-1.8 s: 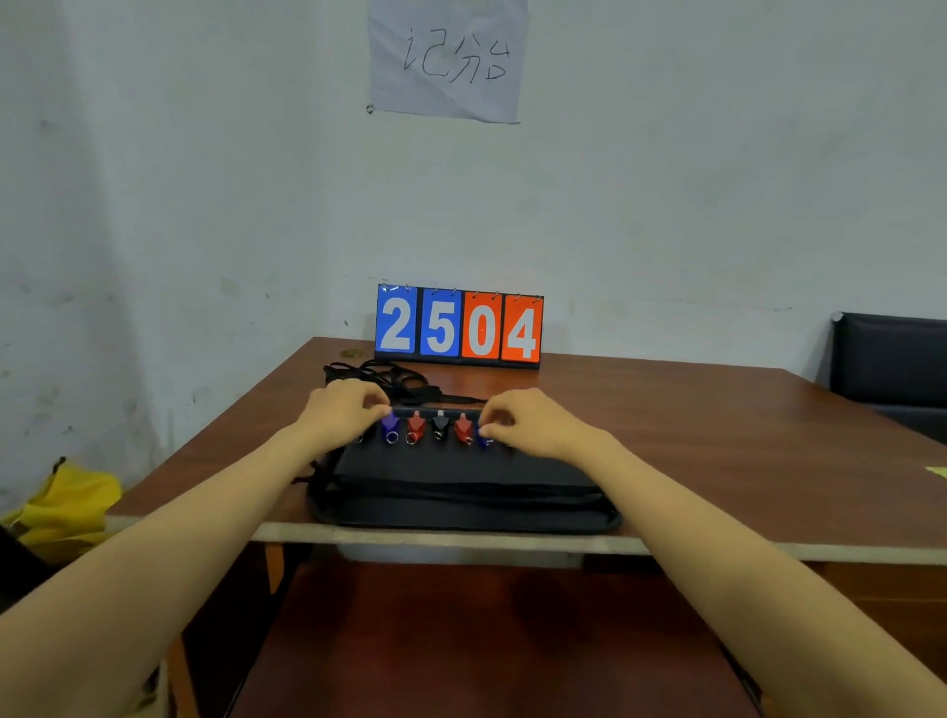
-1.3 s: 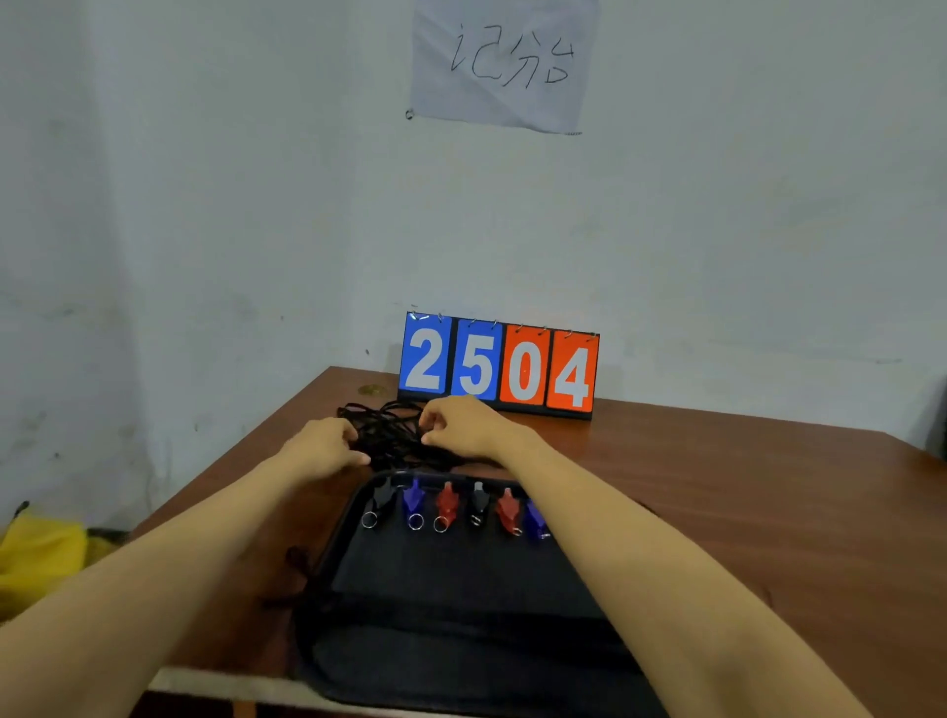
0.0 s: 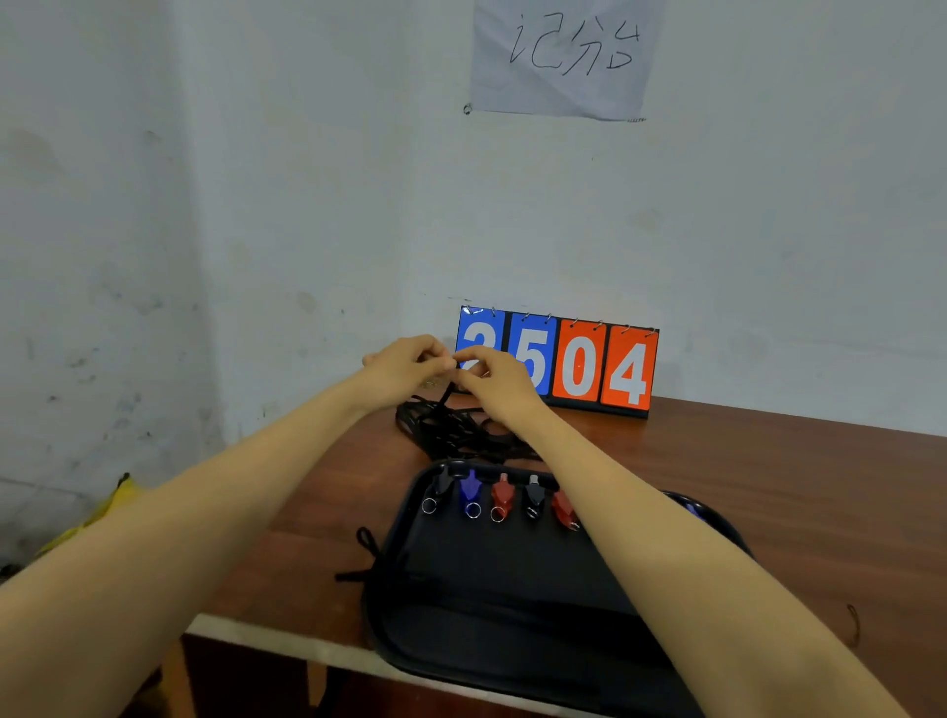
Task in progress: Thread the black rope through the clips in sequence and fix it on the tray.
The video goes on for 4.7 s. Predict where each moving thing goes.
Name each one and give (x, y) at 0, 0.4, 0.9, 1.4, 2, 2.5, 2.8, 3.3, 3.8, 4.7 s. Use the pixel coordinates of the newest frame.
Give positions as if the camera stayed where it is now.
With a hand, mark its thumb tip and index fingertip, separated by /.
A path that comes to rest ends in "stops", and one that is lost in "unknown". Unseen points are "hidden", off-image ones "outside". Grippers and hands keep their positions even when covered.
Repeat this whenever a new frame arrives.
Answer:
black lanyard rope: (442, 403) (454, 399) (516, 332) (573, 459) (578, 597) (577, 596) (575, 595) hidden hidden hidden
black lanyard rope: hidden hidden hidden hidden hidden hidden hidden hidden (500, 431) (497, 410)
left hand: (455, 358)/(451, 369) (485, 375)/(491, 376) (452, 321)/(459, 334) (439, 449)/(432, 455) (416, 549)/(421, 561) (416, 551)/(415, 573) (443, 538)/(438, 508) (505, 444)/(502, 436) (500, 424)/(499, 428) (498, 410)/(492, 400)
right hand: (448, 363)/(450, 357) (493, 338)/(490, 343) (664, 319)/(654, 319) (770, 467)/(742, 460) (812, 641)/(814, 659) (819, 627)/(818, 646) (746, 593)/(765, 598) (558, 460)/(557, 454) (557, 459)/(558, 458) (525, 409)/(528, 419)

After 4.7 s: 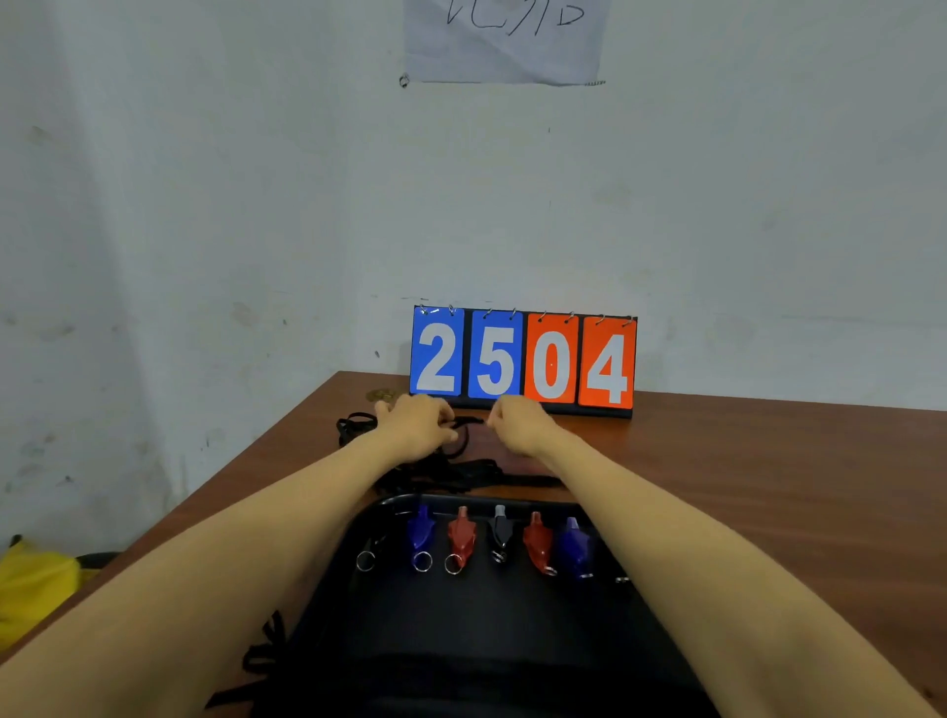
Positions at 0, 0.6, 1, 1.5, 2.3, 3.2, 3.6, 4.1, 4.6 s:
black lanyard rope: (459, 425) (485, 337) (547, 302) (547, 485) outside outside hidden hidden hidden
black lanyard rope: hidden hidden hidden hidden hidden hidden (366, 464) (362, 450) (458, 442)
left hand: (458, 426)/(452, 413) (460, 331)/(471, 349) (421, 298)/(434, 307) (340, 464)/(362, 470) (256, 625)/(272, 635) (377, 575)/(379, 576) (331, 479)/(329, 465) (367, 427)/(367, 435) (403, 371)/(396, 369)
right hand: (491, 420)/(495, 432) (687, 265)/(673, 271) (851, 276)/(836, 283) (879, 493)/(865, 513) outside (545, 655)/(544, 615) (426, 473)/(429, 457) (376, 439)/(386, 443) (452, 394)/(453, 368)

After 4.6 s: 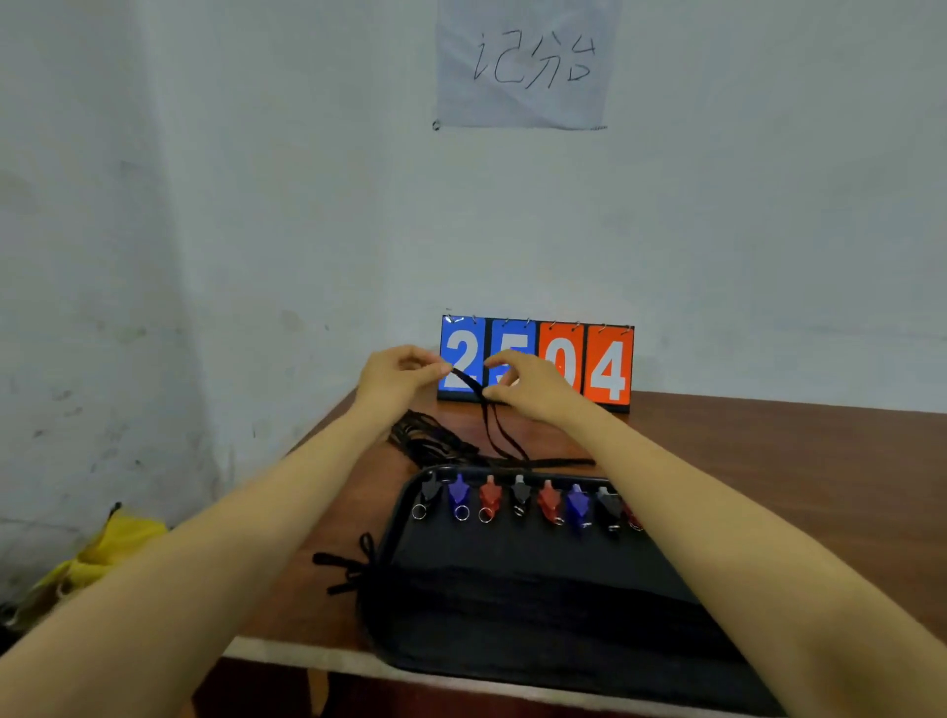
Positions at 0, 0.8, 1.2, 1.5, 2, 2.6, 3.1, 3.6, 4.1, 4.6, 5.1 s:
black lanyard rope: (490, 422) (531, 349) (561, 320) (566, 393) (559, 551) (554, 599) (552, 601) (566, 601) hidden hidden hidden
black lanyard rope: hidden (524, 463) (524, 463) (524, 463) (524, 463) (524, 463) (524, 463) (524, 463) (524, 463) (491, 460) (514, 388)
left hand: (449, 367)/(443, 366) (528, 352)/(533, 363) (470, 325)/(472, 334) (425, 391)/(430, 391) (382, 510)/(386, 514) (366, 554)/(359, 561) (376, 546)/(369, 552) (458, 531)/(453, 518) (489, 449)/(489, 445) (468, 459)/(461, 455) (464, 397)/(459, 404)
right hand: (485, 386)/(483, 366) (620, 297)/(612, 301) (741, 295)/(730, 289) (770, 379)/(752, 376) (792, 569)/(782, 569) (783, 619)/(783, 626) (782, 629)/(783, 632) (693, 574)/(687, 561) (568, 442)/(562, 431) (517, 462)/(518, 457) (591, 359)/(585, 361)

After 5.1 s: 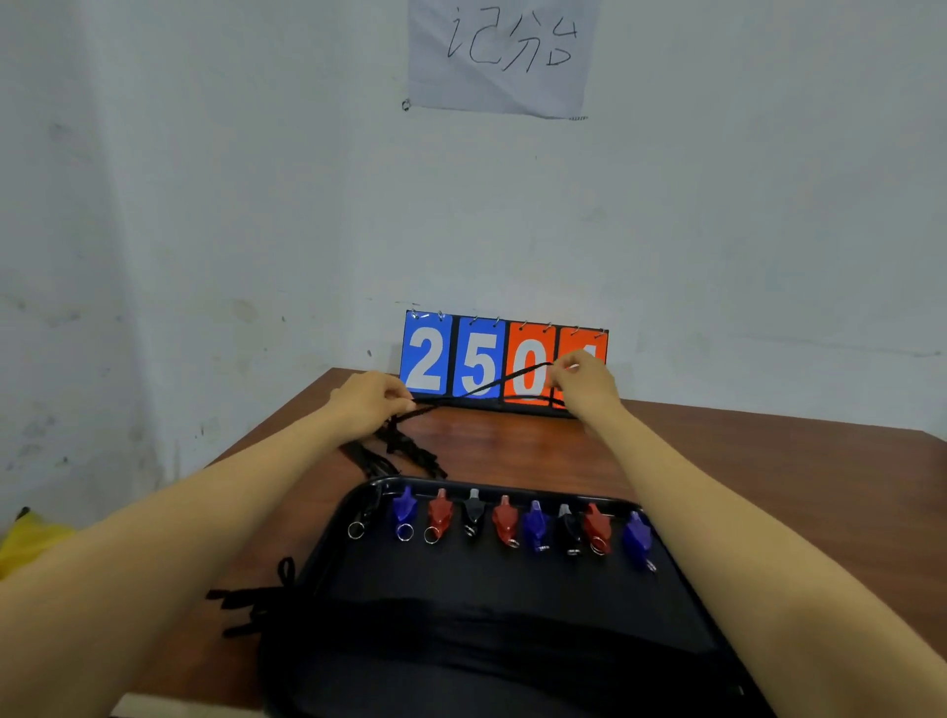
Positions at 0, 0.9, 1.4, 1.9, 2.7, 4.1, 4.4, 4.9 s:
black lanyard rope: (473, 392) (454, 437) (483, 424) (513, 433) (491, 455) (528, 379) (502, 503) (501, 634)
left hand: (418, 401)/(413, 408) (492, 367)/(492, 370) (468, 383)/(485, 396) (500, 410)/(503, 403) (478, 390)/(471, 385) (371, 361)/(382, 367) (312, 493)/(328, 487) (284, 568)/(284, 575)
right hand: (558, 363)/(551, 366) (469, 391)/(486, 378) (516, 359)/(511, 363) (532, 355)/(526, 364) (479, 405)/(497, 425) (714, 389)/(701, 395) (730, 513)/(710, 500) (769, 651)/(739, 643)

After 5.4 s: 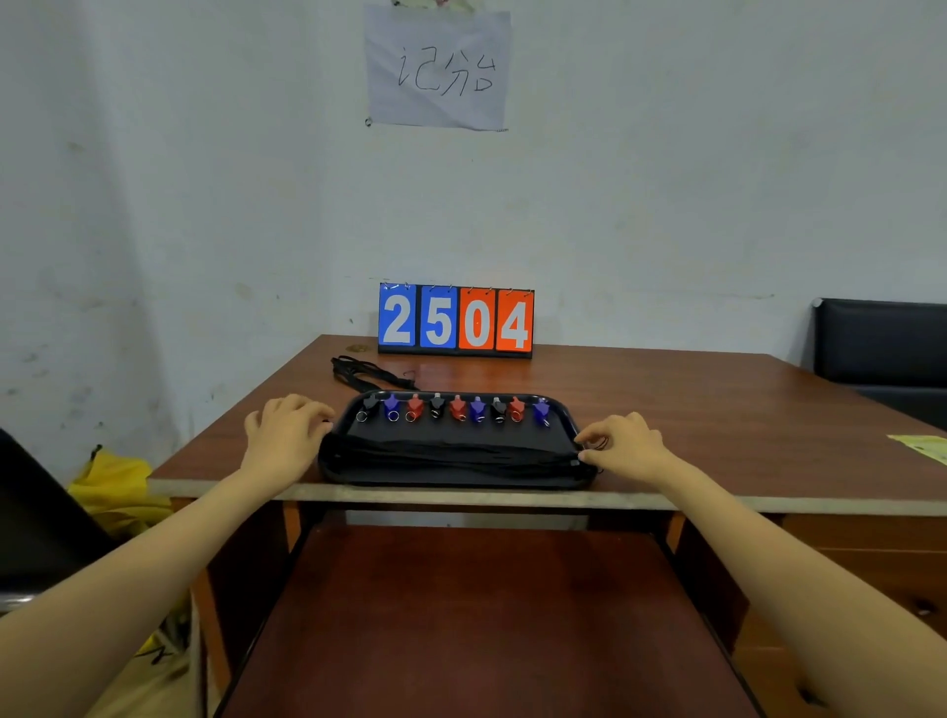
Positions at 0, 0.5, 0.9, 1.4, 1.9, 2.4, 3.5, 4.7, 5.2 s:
black lanyard rope: hidden hidden hidden hidden (404, 386) (408, 312) (456, 387) (466, 452) (462, 452)
left hand: (326, 416)/(332, 413) (362, 446)/(365, 450) (385, 395)/(385, 392) (395, 356)/(398, 353) (401, 376)/(403, 380) (412, 310)/(410, 320) (344, 390)/(347, 395) (372, 453)/(371, 447) (367, 458)/(368, 455)
right hand: (575, 451)/(571, 443) (568, 448)/(565, 447) (491, 403)/(491, 400) (430, 364)/(411, 357) (419, 367)/(420, 369) (469, 282)/(470, 294) (589, 378)/(587, 384) (569, 461)/(568, 453) (567, 461)/(568, 458)

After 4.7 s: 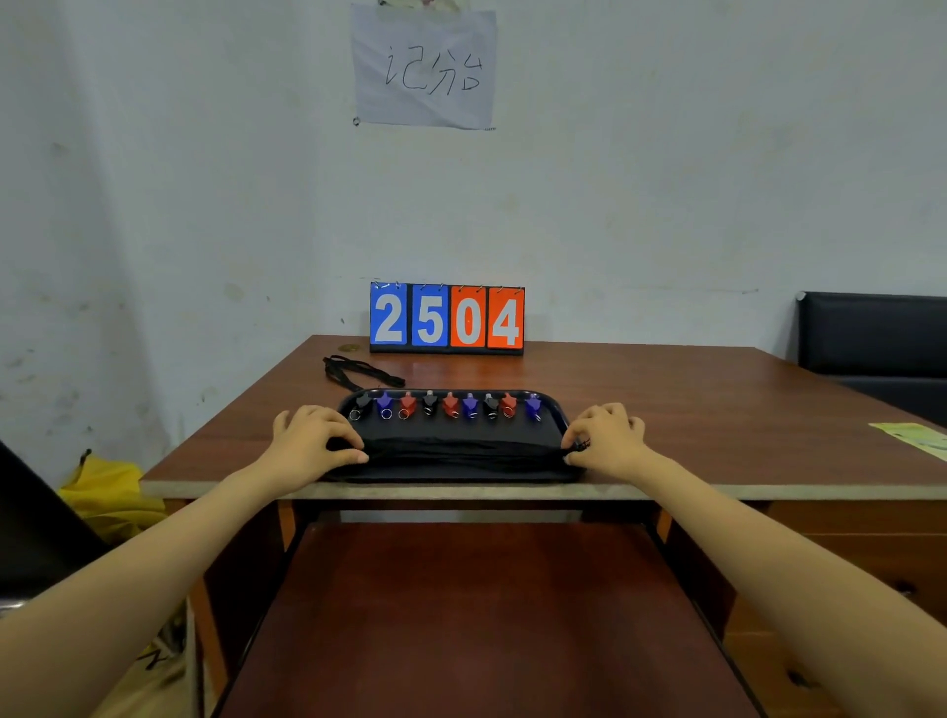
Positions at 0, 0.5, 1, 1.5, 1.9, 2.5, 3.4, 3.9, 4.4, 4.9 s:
black lanyard rope: (355, 369) (355, 369) (355, 369) (355, 369) (355, 369) (355, 369) (355, 369) (358, 365) (376, 362) (382, 363)
left hand: (366, 451)/(364, 445) (361, 456)/(362, 453) (364, 458)/(363, 457) (361, 460)/(359, 462) (348, 453)/(345, 447) (344, 453)/(336, 454) (389, 387)/(385, 384) (358, 389)/(362, 386) (375, 355)/(372, 359) (386, 352)/(384, 356)
right hand: (561, 454)/(560, 447) (558, 454)/(560, 451) (559, 450)/(564, 450) (569, 444)/(573, 441) (561, 442)/(565, 440) (564, 447)/(565, 444) (460, 397)/(463, 396) (398, 367)/(399, 363) (386, 359)/(382, 347) (402, 359)/(403, 352)

